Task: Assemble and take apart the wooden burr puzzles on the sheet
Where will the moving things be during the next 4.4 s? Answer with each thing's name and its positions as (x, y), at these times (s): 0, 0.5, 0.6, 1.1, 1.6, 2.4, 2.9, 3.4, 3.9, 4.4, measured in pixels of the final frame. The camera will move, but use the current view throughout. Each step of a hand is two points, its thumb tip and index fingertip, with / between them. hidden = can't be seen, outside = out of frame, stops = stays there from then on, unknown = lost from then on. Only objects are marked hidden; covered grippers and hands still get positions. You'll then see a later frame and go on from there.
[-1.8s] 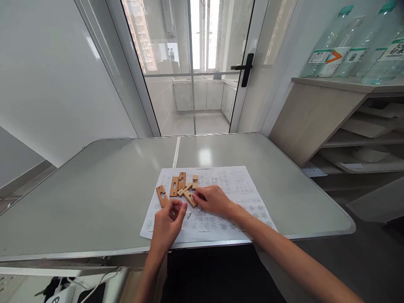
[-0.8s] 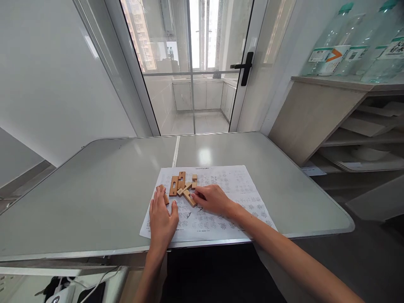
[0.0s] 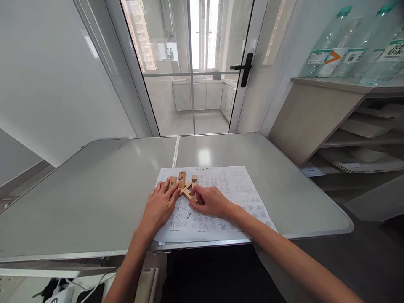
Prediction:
dark wooden slat with wide notch: hidden hidden hidden hidden hidden (170, 192) (163, 194) (166, 196) (171, 201) (169, 200)
dark wooden slat with closed slot: (173, 183) hidden hidden hidden hidden (174, 190) (171, 190) (173, 192) (179, 202) (180, 199)
dark wooden slat with narrow notch: (182, 178) (183, 177) (183, 176) (182, 173) (179, 181) (180, 189) (180, 191) (182, 191) (188, 205) (189, 207)
pale notched wooden bar: (186, 189) (187, 186) (190, 185) (190, 183) (192, 183) (195, 182) stops
pale notched wooden bar: (194, 181) (196, 181) (199, 181) (196, 176) (196, 175) (200, 173) (205, 173) stops
left hand: (179, 191)/(179, 183) (183, 180)/(177, 171) (186, 179)/(177, 169) (185, 180)/(187, 172) (186, 183)/(182, 178) (180, 197)/(177, 184) (169, 197)/(159, 190) (170, 199)/(163, 191) (179, 207)/(172, 196) (175, 207)/(174, 194)
right hand: (191, 204)/(194, 198) (192, 203)/(194, 198) (192, 203)/(194, 199) (194, 198)/(190, 189) (193, 194)/(189, 187) (200, 184)/(195, 181) (191, 200)/(183, 195) (191, 203)/(181, 197) (190, 207)/(185, 200) (186, 214)/(192, 206)

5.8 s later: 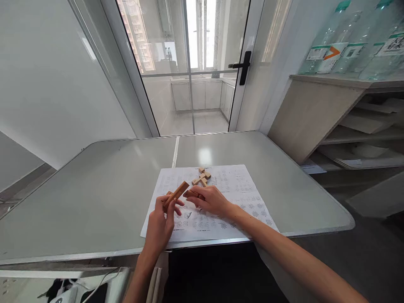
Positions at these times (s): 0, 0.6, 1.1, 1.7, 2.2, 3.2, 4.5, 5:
dark wooden slat with closed slot: (176, 194) (180, 193) (182, 195) (187, 194) (176, 194) (181, 193) stops
left hand: (174, 201)/(174, 200) (180, 199)/(183, 192) (186, 202)/(185, 191) (189, 204)/(188, 188) (178, 200)/(176, 189) (185, 205)/(180, 186) stops
right hand: (188, 198)/(192, 201) (190, 193)/(199, 198) (189, 200)/(194, 202) (188, 199)/(194, 204) (188, 204)/(191, 203) (189, 200)/(204, 206) stops

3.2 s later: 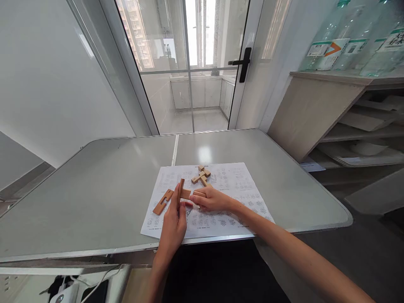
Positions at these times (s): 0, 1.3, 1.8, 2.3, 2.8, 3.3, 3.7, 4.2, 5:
dark wooden slat with closed slot: (181, 191) (183, 191) (183, 191) (184, 192) (186, 192) (190, 191) (188, 192) (188, 191) (176, 190)
left hand: (184, 202)/(179, 183) (185, 203)/(183, 183) (184, 203)/(181, 183) (185, 204)/(182, 183) (187, 204)/(185, 184) (190, 204)/(188, 184) (189, 203)/(186, 183) (189, 203)/(187, 184) (177, 201)/(173, 184)
right hand: (188, 198)/(203, 204) (189, 201)/(205, 203) (188, 202)/(205, 203) (188, 201)/(205, 203) (188, 202)/(205, 202) (187, 202)/(202, 203) (186, 202)/(202, 202) (186, 203)/(203, 200) (185, 208)/(196, 206)

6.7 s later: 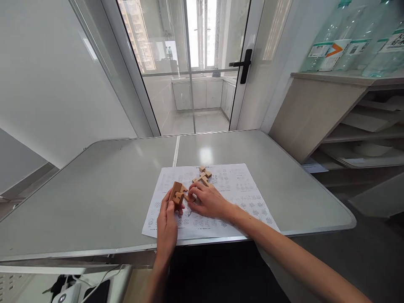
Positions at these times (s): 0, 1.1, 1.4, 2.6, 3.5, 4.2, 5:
dark wooden slat with wide notch: hidden hidden (190, 179) (186, 192) (185, 196) stops
dark wooden slat with closed slot: (176, 193) (181, 194) (182, 195) (179, 199) (177, 204) stops
dark wooden slat with narrow notch: (180, 199) (180, 207) (180, 207) (177, 212) stops
left hand: (171, 200)/(175, 190) (173, 199)/(177, 190) (173, 198)/(178, 192) (171, 202)/(176, 197) stops
right hand: (190, 203)/(190, 200) (191, 187)/(194, 195) (198, 179)/(195, 182) (193, 193)/(191, 197) (193, 196)/(192, 199) stops

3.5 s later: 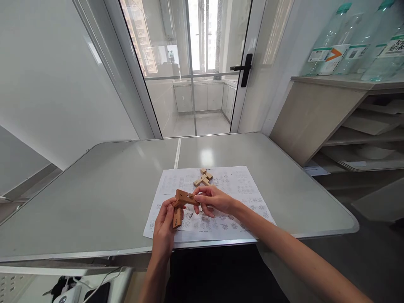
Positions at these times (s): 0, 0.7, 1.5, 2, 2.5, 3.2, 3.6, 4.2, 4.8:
dark wooden slat with wide notch: (187, 198) (187, 198) (186, 199) (183, 205) stops
dark wooden slat with closed slot: (179, 205) (178, 206) (179, 206) (188, 203) (187, 206) (188, 207) (189, 201) (190, 202) (187, 203)
dark wooden slat with narrow notch: (177, 216) (176, 217) (179, 217) (183, 216) (183, 215) (185, 215) (189, 214) stops
left hand: (172, 205)/(175, 200) (172, 205)/(176, 201) (174, 206)/(178, 200) (174, 205)/(178, 197) (172, 208)/(181, 195) (173, 207)/(184, 194) (198, 224)/(181, 192) (198, 225)/(183, 196) (196, 219)/(182, 194)
right hand: (195, 198)/(193, 201) (196, 198)/(195, 201) (195, 199)/(195, 202) (192, 204)/(192, 207) (191, 206)/(191, 208) (191, 208)/(192, 208) (193, 202)/(190, 202) stops

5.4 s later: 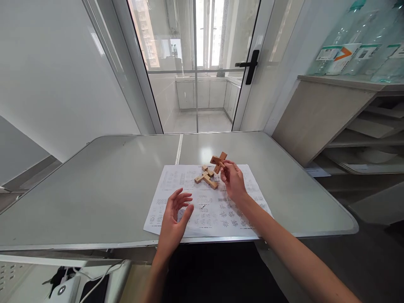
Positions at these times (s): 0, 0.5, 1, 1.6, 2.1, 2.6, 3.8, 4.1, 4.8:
dark wooden slat with wide notch: (218, 162) (234, 161) (229, 160) stops
dark wooden slat with closed slot: (221, 160) (239, 161) (234, 161) (228, 158) stops
dark wooden slat with narrow notch: (218, 165) (235, 165) (232, 164) (227, 163) stops
pale notched wooden bar: (211, 182) (211, 182) (211, 182) hidden hidden hidden (206, 187) (205, 189) (208, 191)
pale notched wooden bar: (200, 178) (200, 178) (200, 178) (199, 179) (198, 184) (190, 199) (188, 207) stops
pale notched wooden bar: (208, 171) (208, 171) (208, 171) (205, 169) (201, 172) (192, 184) (191, 191) stops
left hand: (191, 203)/(184, 190) (191, 204)/(186, 191) (191, 204)/(189, 194) (192, 204)/(191, 197) (192, 204)/(192, 198) (191, 204)/(188, 196) (193, 203)/(186, 194) (190, 202)/(185, 194) (181, 198)/(182, 193)
right hand: (224, 162)/(225, 164) (236, 160)/(236, 162) (229, 164)/(232, 157) (203, 186)/(199, 176) (202, 188)/(197, 182) (194, 200)/(191, 197) (197, 188)/(206, 189) (200, 177)/(203, 190) (202, 176)/(196, 190)

